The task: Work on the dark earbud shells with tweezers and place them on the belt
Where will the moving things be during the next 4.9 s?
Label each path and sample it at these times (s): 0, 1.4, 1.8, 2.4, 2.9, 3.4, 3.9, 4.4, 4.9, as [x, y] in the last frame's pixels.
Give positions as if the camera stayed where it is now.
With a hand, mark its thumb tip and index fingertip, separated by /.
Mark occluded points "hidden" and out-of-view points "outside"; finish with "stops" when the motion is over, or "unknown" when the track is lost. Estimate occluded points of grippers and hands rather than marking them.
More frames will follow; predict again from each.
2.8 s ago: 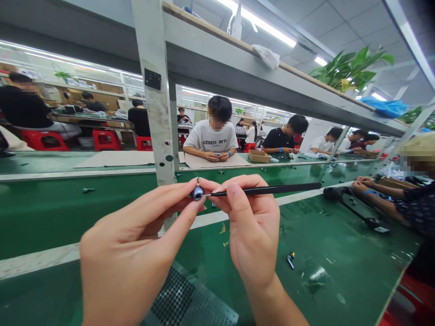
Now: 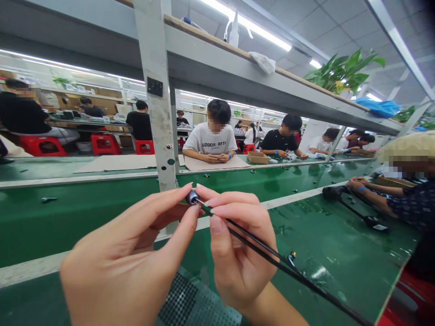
black tweezers: [272, 256] [280, 252] [279, 256] [276, 230] [241, 290] [235, 309] [235, 317] [235, 324] outside
right hand: [207, 226]/[211, 214] [211, 224]/[209, 214] [213, 223]/[212, 213] [231, 215]/[228, 213] [209, 305]/[208, 303] [207, 316]/[199, 314] [210, 316]/[196, 313] [209, 316]/[200, 320] [209, 315]/[200, 320]

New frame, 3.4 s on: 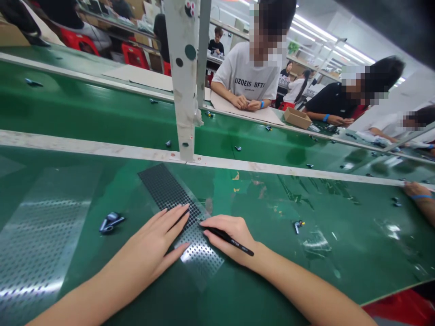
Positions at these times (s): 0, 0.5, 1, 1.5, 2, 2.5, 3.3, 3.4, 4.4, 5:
black tweezers: [228, 239] [227, 246] [225, 250] [225, 252] [224, 249] [224, 247] [236, 216] [236, 214] [218, 179] [184, 105]
dark blue earbud shell: hidden hidden hidden hidden hidden hidden hidden hidden [104, 118] [106, 138]
left hand: [187, 242]/[193, 215] [185, 245]/[194, 213] [187, 243]/[196, 210] [189, 246]/[196, 210] [187, 248]/[194, 211] [188, 249]/[195, 211] [169, 219]/[175, 200] [148, 181]/[151, 171] [106, 118]/[109, 120] [96, 140]/[121, 137]
right hand: [202, 234]/[195, 229] [204, 234]/[192, 228] [203, 234]/[195, 233] [204, 233]/[196, 233] [203, 234]/[193, 232] [203, 230]/[197, 226] [209, 216]/[210, 210] [211, 213]/[212, 208] [205, 178]/[205, 181] [126, 81]/[157, 119]

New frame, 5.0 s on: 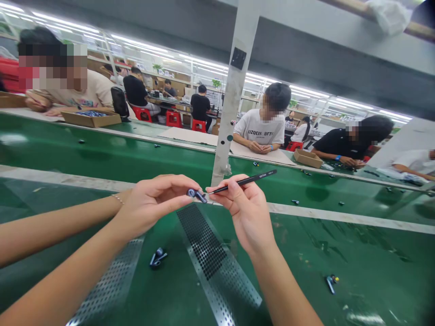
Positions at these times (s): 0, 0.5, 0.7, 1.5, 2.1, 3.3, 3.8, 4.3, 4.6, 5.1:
black tweezers: [243, 181] [257, 189] [254, 196] [253, 200] [252, 201] [266, 262] [243, 270] [274, 265] [277, 266] [272, 251]
dark blue earbud shell: [196, 194] [197, 202] [197, 202] [197, 208] [197, 208] [197, 209] [196, 207] [195, 210] [195, 213] [168, 240]
left hand: [197, 196]/[198, 192] [201, 200]/[212, 189] [202, 199]/[207, 192] [202, 207]/[200, 199] [203, 207]/[199, 201] [207, 209]/[202, 200] [206, 210]/[197, 201] [202, 213]/[196, 203] [201, 215]/[197, 204] [174, 249]/[173, 239]
right hand: [227, 178]/[225, 185] [235, 182]/[236, 191] [233, 186]/[234, 195] [229, 190]/[228, 200] [229, 191]/[230, 202] [209, 230]/[211, 223] [203, 236]/[203, 227] [219, 236]/[219, 226] [219, 236]/[218, 228] [240, 250]/[240, 247]

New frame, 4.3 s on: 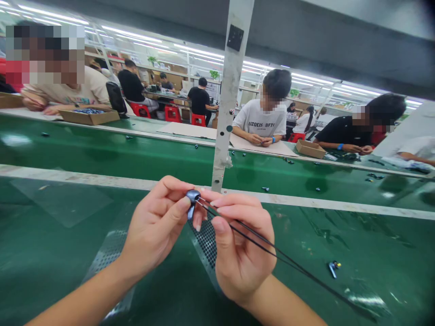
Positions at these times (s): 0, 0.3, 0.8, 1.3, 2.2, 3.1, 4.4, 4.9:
black tweezers: [275, 252] [278, 253] [274, 239] [257, 262] [256, 288] [273, 237] [275, 197] [258, 171]
dark blue earbud shell: [192, 199] [192, 201] [169, 231] [160, 237] [146, 247] stops
dark blue earbud shell: hidden hidden hidden hidden hidden hidden [227, 173] [199, 165]
left hand: [200, 203]/[194, 193] [199, 204]/[195, 194] [177, 240]/[176, 231] [187, 258]/[197, 243] [210, 277]/[227, 247] [218, 260]/[224, 246] [233, 174]/[227, 167] [211, 171]/[205, 158]
right hand: [218, 224]/[217, 215] [219, 225]/[216, 216] [241, 239]/[241, 236] [233, 261]/[231, 257] [237, 271]/[226, 268] [252, 231]/[250, 225] [259, 191]/[260, 191] [247, 162]/[242, 162]

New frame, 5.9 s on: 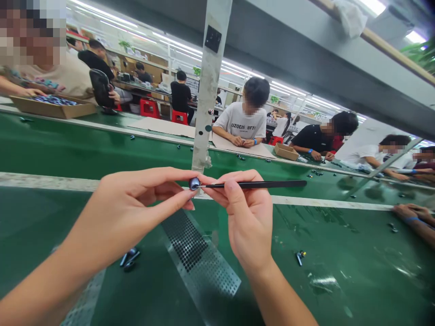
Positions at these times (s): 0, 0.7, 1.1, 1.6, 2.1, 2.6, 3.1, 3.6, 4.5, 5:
black tweezers: [253, 185] [256, 188] [266, 197] [243, 247] [238, 253] [258, 247] [261, 246] [264, 245] [238, 257] [233, 256]
dark blue earbud shell: [194, 184] [194, 186] [194, 186] [190, 183] [188, 183] [189, 183] [190, 183] [191, 183] [129, 247] [135, 238]
left hand: [200, 190]/[201, 178] [199, 189]/[202, 179] [196, 191]/[201, 178] [196, 191]/[196, 177] [195, 195]/[197, 180] [193, 194]/[197, 179] [194, 194]/[199, 177] [199, 193]/[200, 177] [137, 244]/[137, 240] [85, 264]/[97, 247]
right hand: [226, 174]/[227, 184] [220, 178]/[225, 188] [219, 185]/[223, 192] [199, 213]/[194, 210] [199, 217]/[197, 214] [206, 213]/[205, 204] [205, 212]/[207, 204] [209, 213]/[209, 208] [213, 259]/[211, 258] [209, 262]/[206, 260]

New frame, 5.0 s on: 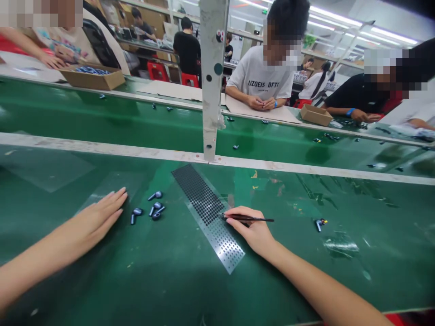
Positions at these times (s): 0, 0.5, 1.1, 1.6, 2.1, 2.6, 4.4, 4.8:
black tweezers: [247, 218] [249, 214] [248, 232] [247, 239] [246, 239] [254, 212] [245, 153] [370, 61]
left hand: [121, 213]/[130, 201] [152, 174]/[152, 169] [207, 237]/[213, 206] [208, 236]/[215, 205] [208, 237]/[214, 209] [205, 227]/[207, 209] unknown
right hand: [224, 221]/[222, 219] [225, 216]/[222, 214] [227, 226]/[220, 224] [228, 228]/[219, 226] [225, 226]/[217, 222] [231, 210]/[228, 202] [220, 133]/[228, 150] unknown

